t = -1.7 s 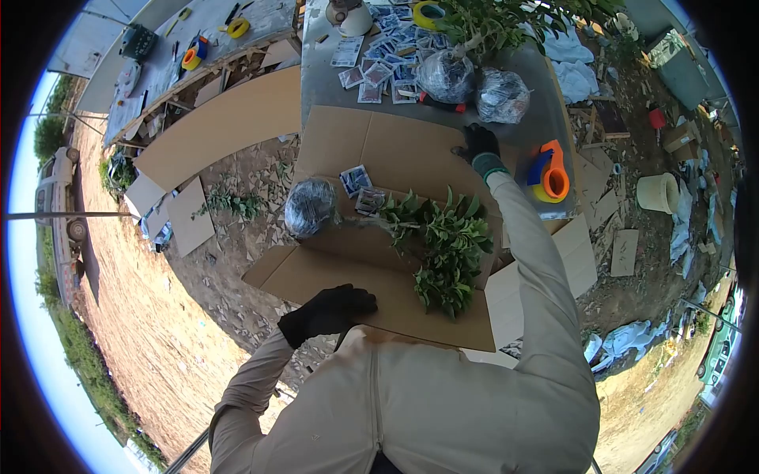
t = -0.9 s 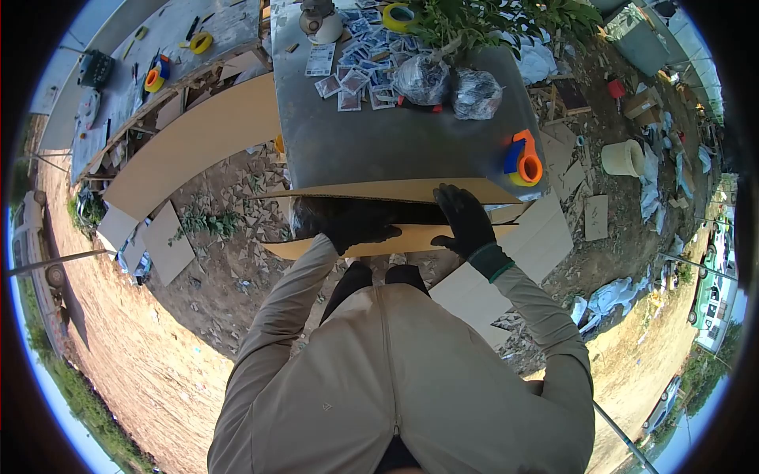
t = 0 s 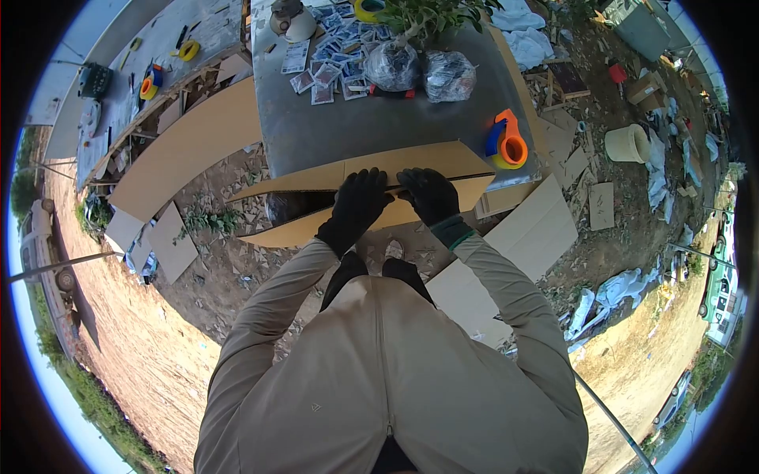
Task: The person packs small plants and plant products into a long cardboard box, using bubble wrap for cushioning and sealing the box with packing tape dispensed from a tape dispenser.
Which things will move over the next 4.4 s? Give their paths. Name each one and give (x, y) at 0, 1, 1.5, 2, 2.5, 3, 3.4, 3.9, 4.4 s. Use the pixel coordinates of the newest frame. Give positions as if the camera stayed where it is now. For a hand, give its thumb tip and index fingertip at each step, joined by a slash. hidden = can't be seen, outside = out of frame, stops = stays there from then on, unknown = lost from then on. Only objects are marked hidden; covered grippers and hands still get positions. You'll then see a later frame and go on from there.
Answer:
long cardboard box: (374, 196) (341, 185) (339, 184) (363, 191) (344, 188) (312, 188) (313, 189) (332, 194) (287, 195)
orange and blue tape dispenser: (506, 141) (413, 144) (416, 215) (414, 245) (404, 278) (316, 146) (318, 230) (359, 267) (266, 143)
small plant with wrapped root ball: (287, 207) (299, 217) (296, 218) hidden hidden hidden hidden hidden hidden
left hand: (383, 202)/(383, 174) (391, 190)/(381, 178) (381, 188)/(383, 171) (398, 194)/(416, 168) (352, 208)/(362, 160) (304, 212)/(295, 191) (303, 209)/(299, 189) (326, 205)/(327, 181) (265, 224)/(256, 198)
right hand: (404, 195)/(402, 174) (387, 118)/(403, 122) (402, 217)/(420, 184) (403, 259)/(418, 244) (397, 272)/(405, 255) (296, 132)/(310, 125) (305, 232)/(321, 202) (347, 271)/(353, 252) (248, 140)/(262, 117)

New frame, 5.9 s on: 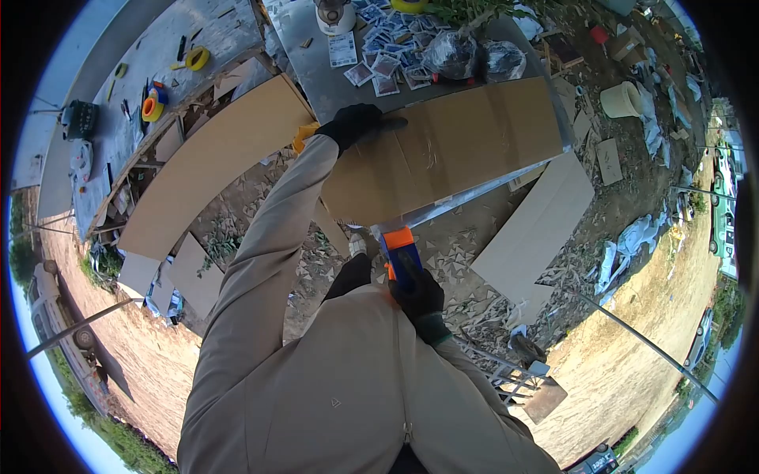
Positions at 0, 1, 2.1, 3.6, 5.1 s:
long cardboard box: (439, 148) (473, 158) (469, 151) (511, 162) (476, 185)
orange and blue tape dispenser: (402, 261) (543, 106) stops
red and black utility knife: (452, 81) (452, 81) (584, 136) (544, 196) (537, 220)
left hand: (403, 126)/(372, 129) (421, 192)/(445, 154) (541, 169)/(537, 146) (542, 176)/(539, 152) (497, 148)/(487, 162)
right hand: (391, 283)/(402, 250) (545, 114)/(543, 106) (597, 122)/(583, 110) (547, 200)/(550, 203) (539, 219)/(540, 212)

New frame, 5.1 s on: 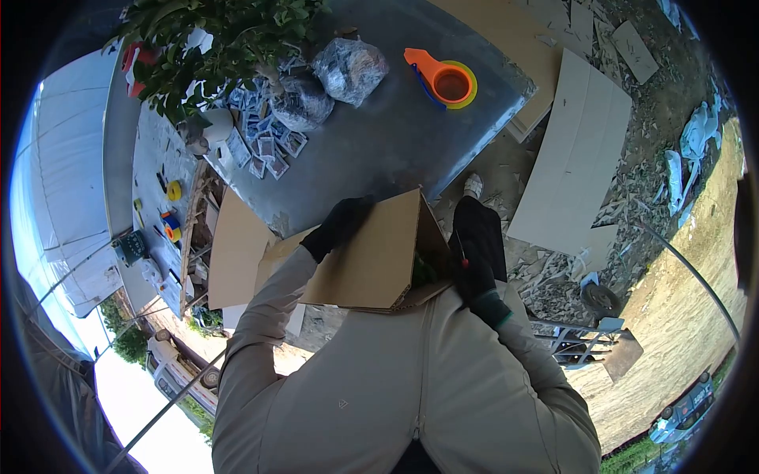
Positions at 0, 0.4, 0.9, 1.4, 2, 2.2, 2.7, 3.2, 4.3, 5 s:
long cardboard box: (350, 261) (373, 264) (378, 270) (374, 233) (376, 229) (368, 232) (354, 242) (351, 242) (340, 248) (347, 257)
orange and blue tape dispenser: (444, 81) (444, 81) (444, 81) (444, 81) (444, 81) (444, 81) (444, 81) (444, 81) (447, 163) (458, 297)
red and black utility knife: (461, 254) (496, 232) (457, 177) (410, 122) (402, 95) stops
left hand: (369, 200)/(374, 213) (409, 210)/(405, 208) (416, 208)/(414, 212) (394, 178)/(394, 169) (453, 201)/(434, 191) (451, 201)/(444, 189) (464, 228)/(459, 219) (464, 225)/(460, 204) (461, 218)/(460, 210) (419, 252)/(400, 200)
right hand: (454, 260)/(457, 248) (480, 242)/(482, 223) (445, 210)/(431, 200) (409, 136)/(412, 110) (464, 217)/(460, 199) (458, 217)/(458, 201) (461, 217)/(455, 207) (430, 138)/(419, 124) (426, 174)/(411, 169) (463, 293)/(458, 270)

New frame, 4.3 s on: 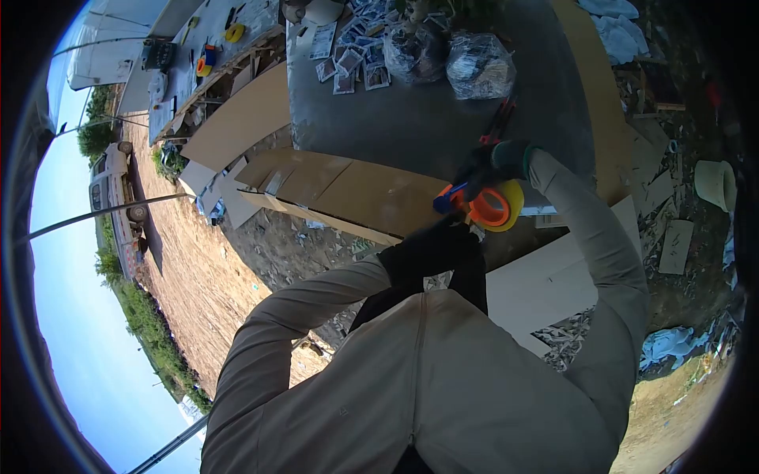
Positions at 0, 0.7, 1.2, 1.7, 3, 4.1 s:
long cardboard box: (350, 199) (348, 210) (366, 223) (398, 200) (386, 206) (404, 161)
orange and blue tape dispenser: (486, 204) (403, 309) (463, 318) (535, 263) (497, 269) (538, 272)
left hand: (467, 257)/(471, 251) (412, 256)/(430, 201) (412, 201)/(420, 196) (463, 256)/(473, 216) (404, 244)/(405, 201) (471, 277)/(477, 253)
right hand: (469, 200)/(458, 184) (413, 311)/(422, 289) (474, 328)/(462, 303) (537, 273)/(550, 251) (488, 285)/(495, 269) (535, 265)/(532, 250)

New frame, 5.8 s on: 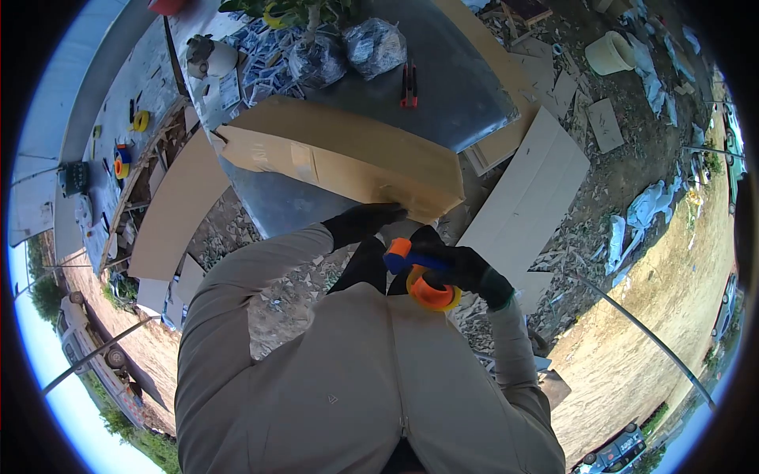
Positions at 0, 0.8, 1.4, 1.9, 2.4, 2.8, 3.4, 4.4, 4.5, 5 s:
long cardboard box: (344, 158) (328, 167) (301, 215) (263, 218) (287, 207) (285, 211) (295, 207) (329, 199) (328, 196) (337, 180)
orange and blue tape dispenser: (425, 276) (468, 104) (468, 104) (466, 103) (432, 89) (373, 133) (416, 245) (495, 123) (469, 96) (461, 100)
left hand: (398, 227)/(406, 220) (379, 232)/(389, 221) (308, 321)/(281, 311) (295, 214)/(268, 182) (365, 200)/(351, 156) (367, 198)/(351, 181) (369, 191)/(357, 171) (386, 190)/(375, 147) (392, 188)/(378, 143) (397, 185)/(380, 138)
right hand: (429, 273)/(421, 240) (309, 156)/(308, 120) (354, 254)/(344, 246) (424, 98)/(425, 81) (420, 89)/(414, 78) (326, 128)/(346, 128) (400, 267)/(408, 232) (474, 131)/(479, 122) (461, 109)/(462, 106) (431, 194)/(424, 184)

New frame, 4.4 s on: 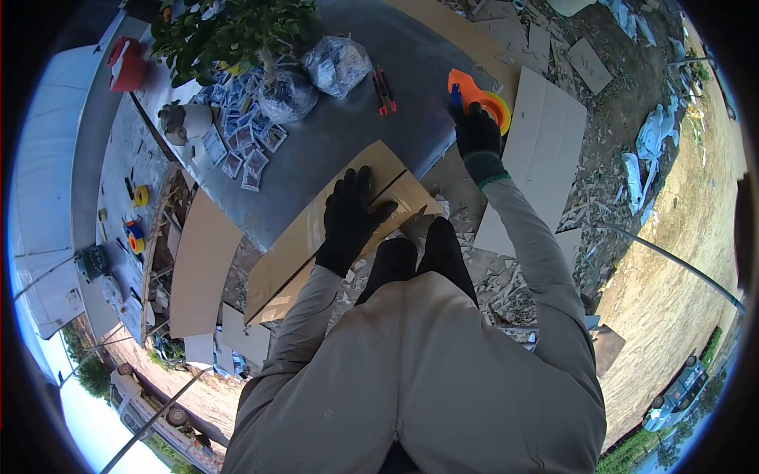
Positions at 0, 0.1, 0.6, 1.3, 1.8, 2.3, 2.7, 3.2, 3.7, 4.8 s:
long cardboard box: (336, 231) (334, 229) (338, 212) (313, 233) (308, 243) (317, 232) (317, 238) (318, 230) (324, 222) (334, 211)
orange and blue tape dispenser: (478, 104) (444, 85) (438, 91) stops
red and black utility knife: (383, 91) (383, 91) (383, 91) (383, 91) (401, 100) (383, 198) (471, 185) (394, 193) (391, 120) (375, 127)
left hand: (388, 207)/(365, 169) (393, 203)/(366, 163) (397, 199)/(367, 158) (395, 202)/(360, 161) (386, 209)/(353, 171) (382, 212)/(347, 171) (381, 214)/(346, 171) (384, 215)/(350, 173) (384, 212)/(353, 170) (405, 195)/(402, 184)
right hand: (459, 120)/(461, 109) (439, 102)/(440, 98) (435, 194)/(427, 186) (394, 137)/(383, 113) (400, 108)/(400, 96) (381, 214)/(398, 206) (460, 208)/(475, 204) (401, 203)/(412, 186) (399, 132)/(409, 125) (364, 155)/(356, 147)

